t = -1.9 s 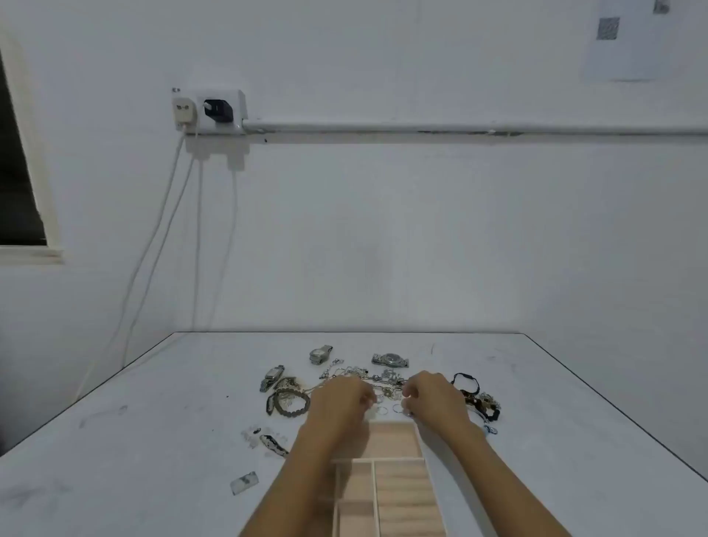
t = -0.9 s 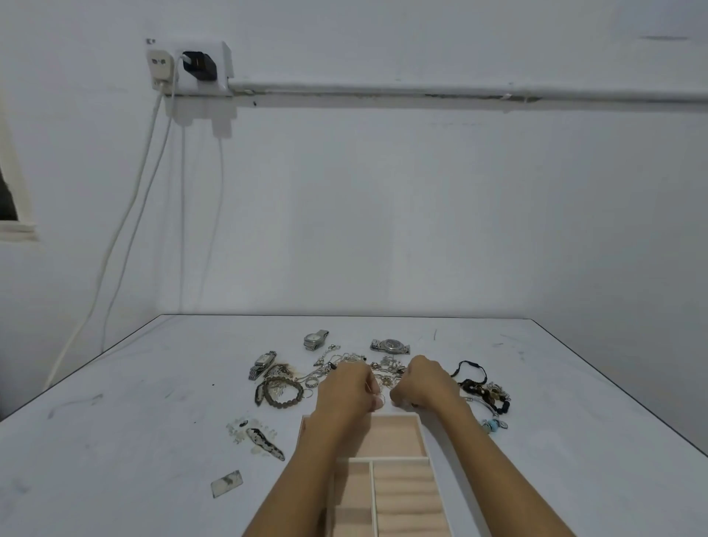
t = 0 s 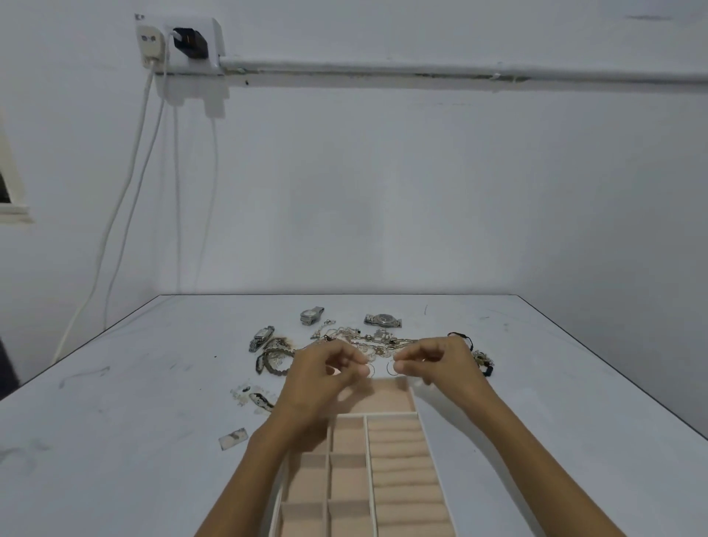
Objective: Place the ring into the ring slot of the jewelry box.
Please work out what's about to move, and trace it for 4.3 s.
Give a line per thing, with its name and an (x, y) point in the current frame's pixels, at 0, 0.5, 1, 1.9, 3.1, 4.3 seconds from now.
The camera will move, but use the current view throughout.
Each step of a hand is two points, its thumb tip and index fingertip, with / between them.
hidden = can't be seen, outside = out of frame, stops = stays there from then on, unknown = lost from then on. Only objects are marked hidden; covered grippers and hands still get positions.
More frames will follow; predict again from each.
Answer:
thin metal ring: (394, 368) (402, 423) (404, 425) stops
thin metal ring: (368, 370) (375, 392) (378, 401) (382, 427) stops
left hand: (366, 372)/(367, 367) (375, 389)/(373, 386) (380, 396)/(378, 390) (384, 421)/(387, 414) (383, 344)/(388, 344) (385, 339)/(398, 335)
right hand: (394, 368)/(395, 362) (401, 427)/(402, 420) (405, 426)/(399, 424) (411, 395)/(397, 398) (420, 341)/(410, 339) (422, 344)/(422, 342)

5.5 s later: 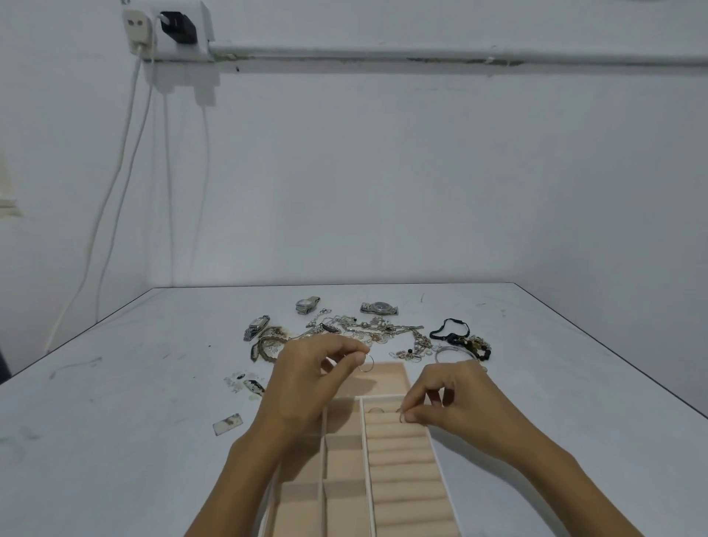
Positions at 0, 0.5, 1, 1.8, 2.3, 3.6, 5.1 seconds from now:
thin metal ring: (366, 363) (371, 375) (380, 406) (381, 420) (380, 421) stops
thin metal ring: hidden hidden hidden hidden hidden (325, 354) (382, 433)
thin metal ring: hidden hidden hidden hidden hidden (409, 356) (427, 369)
left hand: (362, 353)/(370, 351) (372, 365)/(378, 361) (380, 393)/(386, 391) (387, 416)/(391, 408) (378, 412)/(390, 410) (324, 357)/(321, 353) (392, 429)/(388, 412)
right hand: (402, 416)/(401, 414) (404, 415)/(395, 417) (421, 390)/(413, 370) (422, 387)/(412, 365) (421, 387)/(411, 364) (411, 354)/(414, 352) (426, 365)/(427, 364)

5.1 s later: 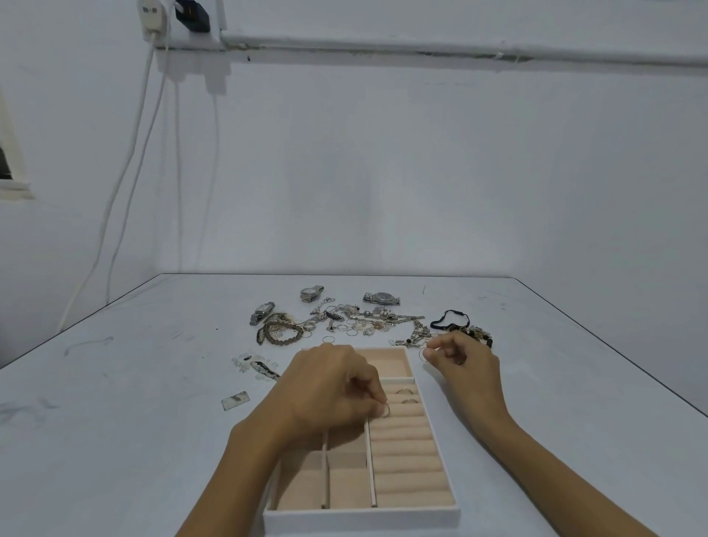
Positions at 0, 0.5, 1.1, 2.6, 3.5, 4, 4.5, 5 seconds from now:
thin metal ring: (427, 354) (425, 355) (424, 356) (408, 413) stops
left hand: (392, 407)/(389, 392) (386, 401)/(395, 400) (386, 393)/(382, 381) (288, 377)/(294, 351) (288, 377)/(295, 357) (324, 310)/(335, 309) (335, 317)/(342, 315) (336, 313)/(337, 315)
right hand: (426, 351)/(427, 350) (424, 352)/(425, 350) (422, 354)/(423, 353) (408, 410)/(403, 410) (402, 394)/(403, 394) (367, 328)/(359, 326) (355, 327)/(353, 323) (364, 337)/(367, 329)

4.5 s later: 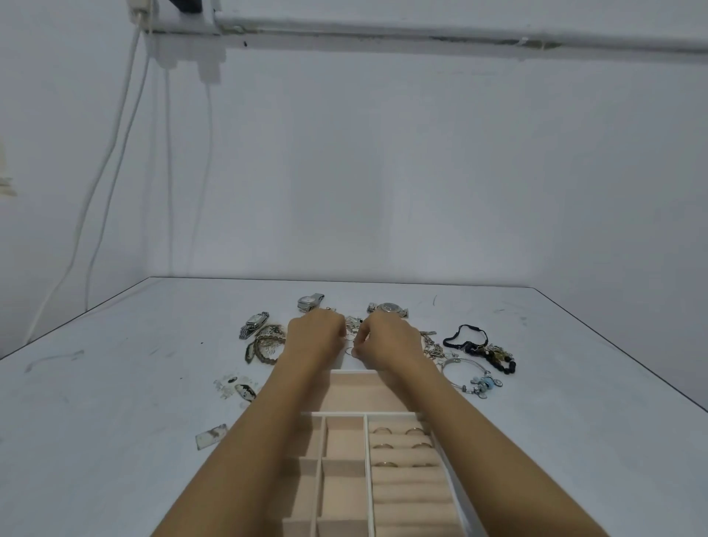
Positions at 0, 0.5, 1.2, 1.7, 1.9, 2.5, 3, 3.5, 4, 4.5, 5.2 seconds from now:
thin metal ring: hidden (337, 331) (368, 384) (389, 467) (390, 475) (394, 482) stops
thin metal ring: hidden hidden (390, 363) (421, 444) (427, 444) (433, 434) (421, 461) stops
left hand: (335, 331)/(344, 328) (336, 328)/(337, 330) (369, 388)/(367, 384) (400, 463)/(396, 446) (397, 467)/(396, 453) (400, 474)/(405, 468) (396, 476)/(405, 464) (404, 477)/(410, 463) (295, 397)/(305, 367) (272, 416)/(283, 382) (273, 417)/(284, 382)
right hand: (357, 344)/(356, 339) (368, 356)/(371, 347) (384, 364)/(387, 355) (421, 444)/(421, 441) (425, 441)/(427, 438) (432, 433)/(434, 433) (417, 466)/(423, 461) (416, 479)/(424, 476) (424, 486)/(427, 484) (421, 453)/(418, 461) (413, 470)/(414, 465)

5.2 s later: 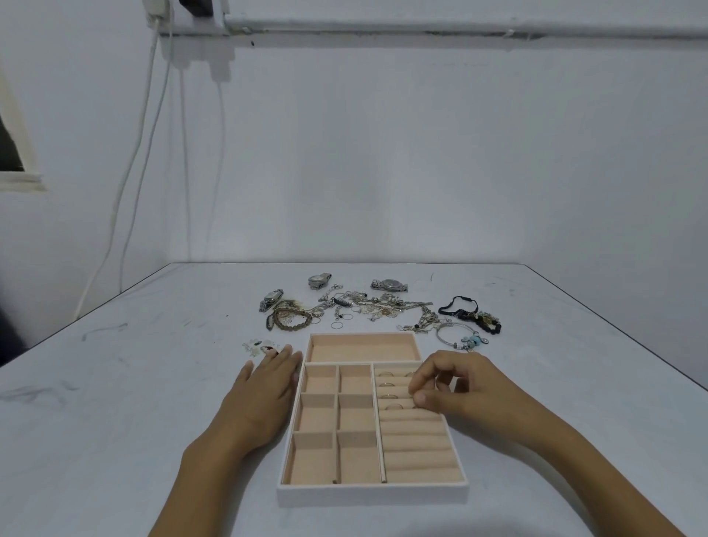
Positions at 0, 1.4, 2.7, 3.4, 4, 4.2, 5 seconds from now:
thin metal ring: (337, 324) (337, 320) (376, 353) (379, 360) (399, 402) (399, 413) (397, 416)
left hand: (296, 369)/(302, 343) (340, 318)/(337, 317) (375, 348)/(374, 345) (378, 355)/(379, 351) (402, 402)/(398, 390) (406, 414)/(402, 399) (401, 404)/(404, 399)
right hand: (411, 398)/(411, 394) (364, 309)/(359, 309) (422, 412)/(425, 413) (418, 410)/(426, 413) (437, 381)/(433, 352) stops

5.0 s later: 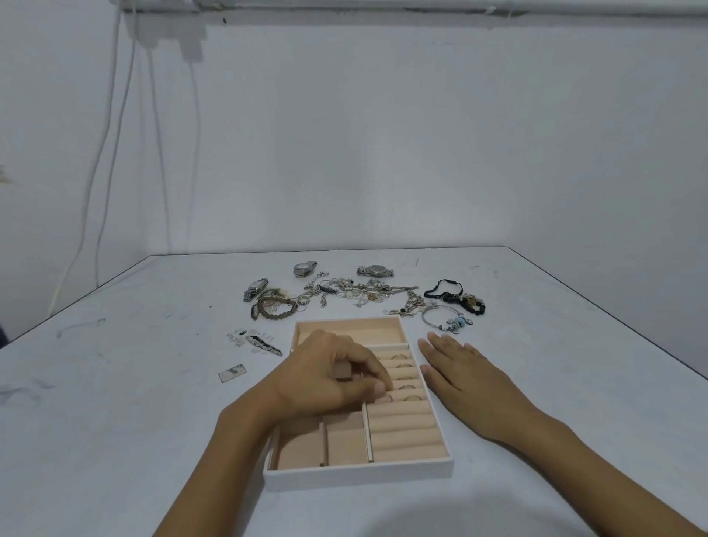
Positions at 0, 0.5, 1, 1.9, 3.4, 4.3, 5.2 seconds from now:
thin metal ring: hidden hidden hidden (295, 314) (296, 315) (296, 315) (302, 299)
left hand: (386, 386)/(390, 381) (387, 389)/(389, 383) (385, 391)/(389, 384) (292, 310)/(298, 306) (294, 311)/(297, 311) (294, 312)/(298, 310) (294, 302)/(298, 300)
right hand: (423, 363)/(417, 332) (422, 362)/(417, 331) (423, 363)/(417, 332) (415, 361)/(414, 330) (353, 291)/(349, 289) (343, 290)/(346, 288) (344, 298)/(354, 293)

